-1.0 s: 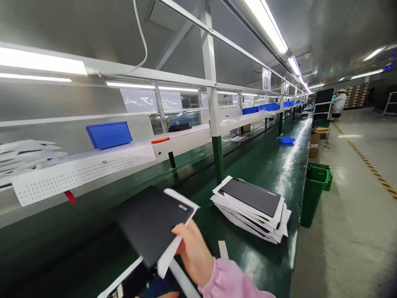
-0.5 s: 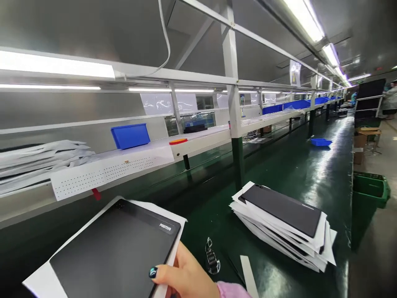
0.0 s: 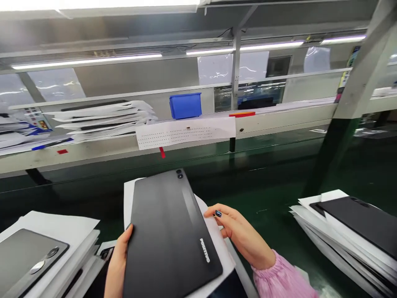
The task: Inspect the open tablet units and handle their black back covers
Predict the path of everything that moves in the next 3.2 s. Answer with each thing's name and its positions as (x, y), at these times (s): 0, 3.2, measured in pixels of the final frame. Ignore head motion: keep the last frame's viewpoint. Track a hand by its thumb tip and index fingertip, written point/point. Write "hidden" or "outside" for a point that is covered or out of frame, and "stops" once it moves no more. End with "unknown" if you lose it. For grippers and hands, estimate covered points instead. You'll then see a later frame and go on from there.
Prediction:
black tablet back cover with white protective sheet: (171, 236) (194, 253)
left hand: (134, 245)/(127, 227) (177, 232)/(181, 222)
right hand: (211, 210)/(205, 217) (197, 217)/(195, 219)

